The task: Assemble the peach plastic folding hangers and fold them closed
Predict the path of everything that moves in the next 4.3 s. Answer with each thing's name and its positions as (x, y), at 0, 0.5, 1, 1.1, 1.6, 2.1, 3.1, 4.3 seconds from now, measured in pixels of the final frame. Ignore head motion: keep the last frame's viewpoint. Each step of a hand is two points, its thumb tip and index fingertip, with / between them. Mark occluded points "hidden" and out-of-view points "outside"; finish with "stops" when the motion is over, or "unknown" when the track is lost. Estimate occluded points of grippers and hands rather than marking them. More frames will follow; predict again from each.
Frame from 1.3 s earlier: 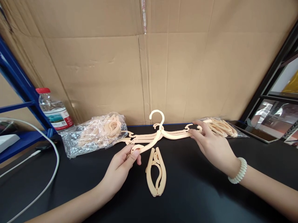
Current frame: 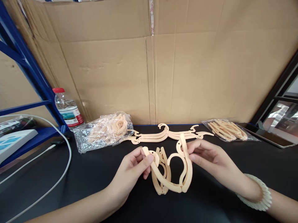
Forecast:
peach plastic folding hanger: (173, 180) (171, 178) (172, 180) (172, 179) (172, 182) (177, 169) (175, 169) (178, 167)
left hand: (154, 152)/(147, 164) (158, 153)/(155, 163) (159, 155)/(156, 164) (160, 155)/(157, 163) (163, 159)/(160, 168) (162, 165)/(162, 160) (160, 165)/(163, 159) (154, 167)/(161, 161)
right hand: (189, 155)/(189, 154) (182, 178)/(165, 161) (183, 177)/(167, 160) (184, 177)/(168, 161) (184, 188)/(166, 174) (184, 174)/(169, 156) (185, 169)/(170, 153) (197, 139)/(190, 133)

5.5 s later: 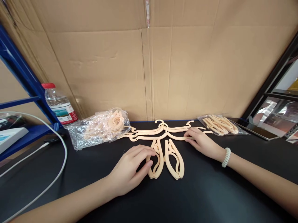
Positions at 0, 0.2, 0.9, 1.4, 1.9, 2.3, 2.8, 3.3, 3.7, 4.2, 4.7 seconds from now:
peach plastic folding hanger: (166, 133) (167, 129) (177, 117) (171, 125) (166, 129) (163, 128) (163, 126) (164, 127) (163, 126) (166, 159) (166, 163)
left hand: (150, 161)/(157, 157) (149, 160)/(156, 156) (139, 142)/(140, 139) (140, 142)/(134, 126) (143, 145)/(145, 134) (140, 139)/(141, 142) (138, 137)/(140, 139) (139, 138)/(139, 140) (137, 135)/(138, 137) (146, 139)/(143, 137) (156, 150)/(157, 146)
right hand: (186, 138)/(186, 141) (188, 134)/(189, 137) (194, 130)/(190, 126) (193, 133)/(187, 130) (189, 138)/(183, 136) (190, 138)/(182, 134) (192, 132)/(192, 133) (194, 133)/(187, 130) (189, 135)/(187, 128) (188, 139)/(189, 136) (180, 164)/(167, 148)

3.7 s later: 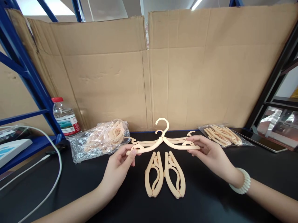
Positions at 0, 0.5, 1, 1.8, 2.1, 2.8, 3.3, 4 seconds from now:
peach plastic folding hanger: (162, 139) (165, 175) (164, 180) (163, 182) (163, 178) (163, 187) (176, 167) (190, 167)
left hand: (137, 148)/(138, 150) (145, 152)/(142, 150) (155, 165)/(156, 161) (156, 169)/(157, 165) (156, 170)/(157, 170) (158, 174)/(161, 168) (152, 171)/(156, 159) (148, 171)/(154, 168)
right hand: (189, 148)/(187, 140) (187, 153)/(188, 149) (179, 181)/(166, 163) (179, 193)/(165, 171) (180, 187)/(165, 167) (184, 212)/(165, 180) (186, 172)/(173, 154) (190, 167)/(184, 157)

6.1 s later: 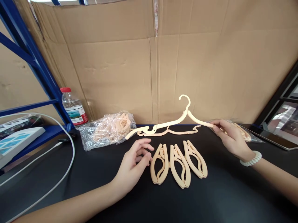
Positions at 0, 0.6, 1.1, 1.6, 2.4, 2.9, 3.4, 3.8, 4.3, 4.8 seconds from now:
peach plastic folding hanger: (186, 115) (167, 134) (166, 134) (166, 134) (166, 133) (170, 152) (175, 176) (174, 175) (175, 173) (176, 172)
left hand: (151, 152)/(152, 143) (153, 151)/(150, 136) (151, 148)/(153, 145) (151, 148)/(152, 146) (152, 148)/(152, 146) (150, 144)/(144, 142) (166, 160)/(162, 163) (169, 164)/(163, 166) (170, 165)/(171, 162) (170, 166)/(171, 172)
right hand: (213, 126)/(209, 126) (202, 138)/(197, 137) (202, 139)/(192, 136) (207, 139)/(193, 136) (200, 140)/(195, 135) (202, 138)/(195, 134) (189, 165)/(188, 164) (189, 181)/(172, 168) (190, 190)/(173, 163) (193, 198)/(174, 161)

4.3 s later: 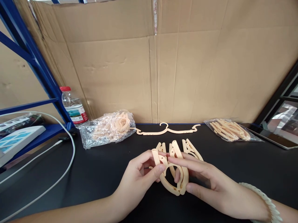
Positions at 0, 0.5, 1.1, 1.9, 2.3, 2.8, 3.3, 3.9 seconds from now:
peach plastic folding hanger: (172, 170) (172, 170) (174, 169) (172, 169) (170, 177) (170, 177) (172, 178) (142, 155)
left hand: (167, 163)/(168, 160) (167, 164)/(168, 170) (171, 171)/(178, 174) (169, 169)/(172, 171) (169, 168)/(166, 166) (167, 165)/(161, 168) (170, 169)/(167, 168) (146, 144)/(142, 141)
right hand: (187, 188)/(170, 161) (190, 195)/(172, 159) (188, 188)/(172, 159) (190, 190)/(171, 173) (192, 188)/(176, 160) (193, 189)/(178, 159) (194, 207)/(175, 161) (194, 147)/(186, 136)

